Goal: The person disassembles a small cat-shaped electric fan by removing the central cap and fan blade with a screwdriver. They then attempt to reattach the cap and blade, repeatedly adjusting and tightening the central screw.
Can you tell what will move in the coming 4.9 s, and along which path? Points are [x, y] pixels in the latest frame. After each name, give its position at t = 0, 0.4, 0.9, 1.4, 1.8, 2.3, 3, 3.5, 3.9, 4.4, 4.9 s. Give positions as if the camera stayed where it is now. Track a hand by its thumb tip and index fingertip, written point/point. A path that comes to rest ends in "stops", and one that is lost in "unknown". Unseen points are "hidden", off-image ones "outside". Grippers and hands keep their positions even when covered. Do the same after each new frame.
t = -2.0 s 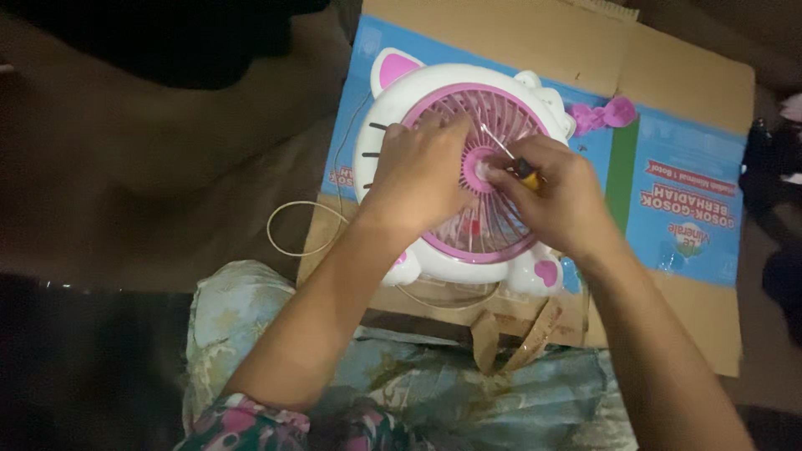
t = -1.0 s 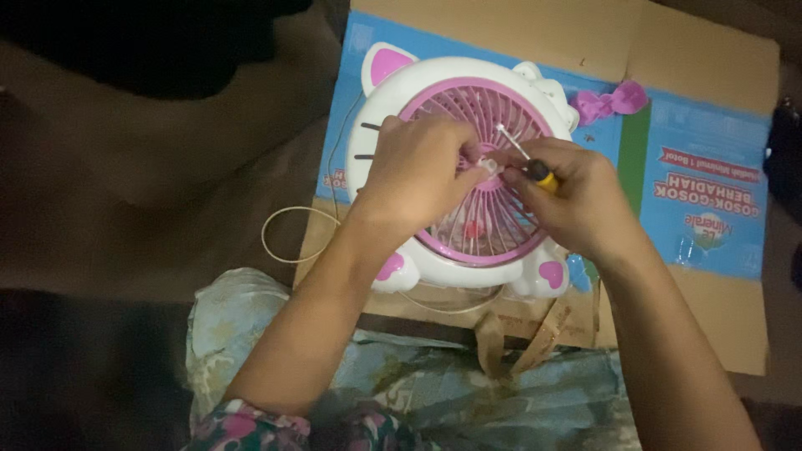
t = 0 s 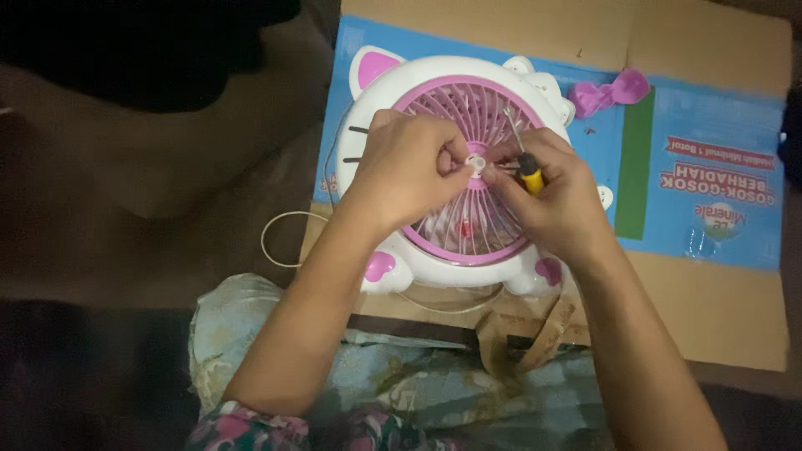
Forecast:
yellow and black screwdriver: [528, 163] [539, 158] [528, 161] [522, 165] [521, 165] [515, 162] [512, 174] [524, 165] [591, 89] [548, 105] [508, 158]
small white plastic fan cap: [475, 164] [478, 162] [477, 162] [476, 163] [475, 162] [474, 164] [471, 169] [516, 120] [511, 100] [502, 122] [476, 175]
left hand: [467, 171]/[456, 163] [465, 171]/[460, 160] [470, 177]/[463, 161] [465, 164]/[464, 155] [464, 164]/[467, 158] [464, 167]/[461, 161] [467, 161]/[466, 149] [472, 159]/[470, 145] [463, 167]/[462, 153] stops
right hand: [486, 178]/[493, 159] [493, 176]/[499, 158] [491, 177]/[497, 157] [488, 174]/[496, 155] [487, 173]/[496, 152] [485, 172]/[494, 154] [483, 181]/[494, 165] [508, 169]/[512, 159] [545, 107]/[552, 91] [508, 134]/[511, 127] [492, 181]/[484, 150]

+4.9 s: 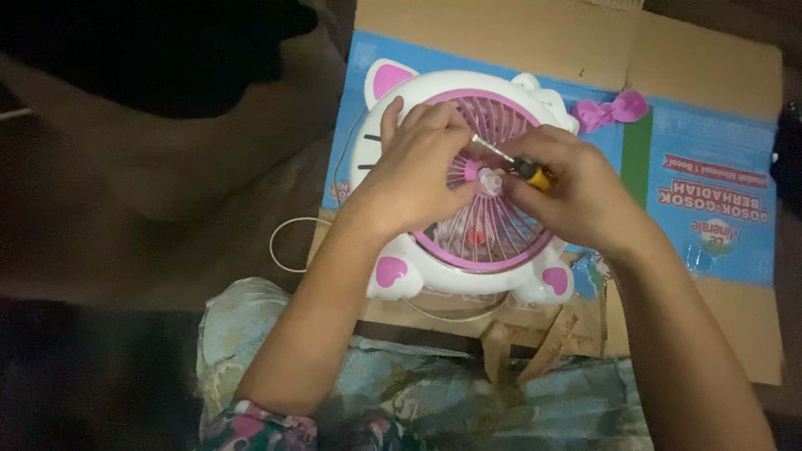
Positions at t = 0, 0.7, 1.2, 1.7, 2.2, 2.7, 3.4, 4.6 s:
white and pink cat-shaped fan: [474, 182] [473, 180] [474, 181] [476, 182] [472, 182] [477, 179] [487, 179] [503, 190]
yellow and black screwdriver: [521, 167] [530, 162] [531, 164] [525, 166] [529, 166] [544, 173] [611, 186] [678, 198]
left hand: [479, 190]/[472, 158] [479, 193]/[476, 165] [478, 188]/[476, 164] [473, 171]/[465, 127] [476, 172]/[440, 95] [484, 173]/[443, 90] [500, 191]/[493, 132] [503, 196]/[500, 168]
right hand: [505, 188]/[498, 159] [498, 188]/[504, 164] [499, 188]/[505, 163] [494, 182]/[507, 177] [496, 183]/[496, 174] [504, 185]/[515, 181] [583, 186]/[569, 176] [657, 202]/[656, 199]

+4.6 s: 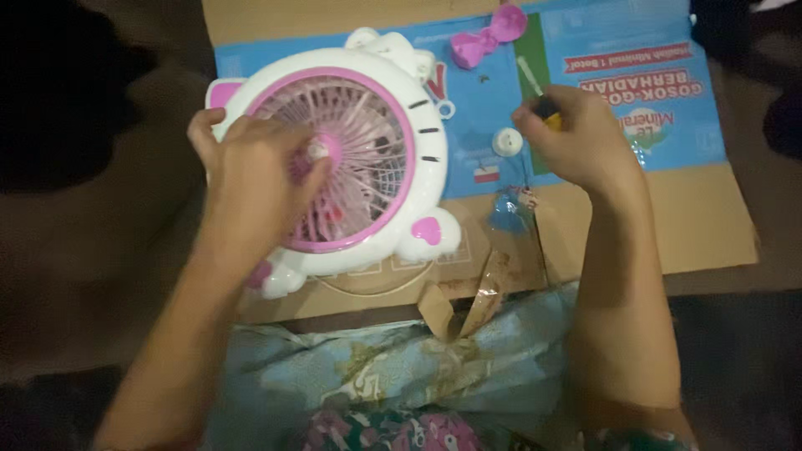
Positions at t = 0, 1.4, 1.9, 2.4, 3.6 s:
white and pink cat-shaped fan: [328, 160] [306, 155] [302, 158] stops
yellow and black screwdriver: [544, 105] [388, 97] [363, 113] [358, 107] [380, 135]
right hand: [521, 118]/[528, 113] [373, 139]/[372, 134] [344, 147]/[342, 141] [346, 145]/[350, 141] [389, 158]/[368, 127]

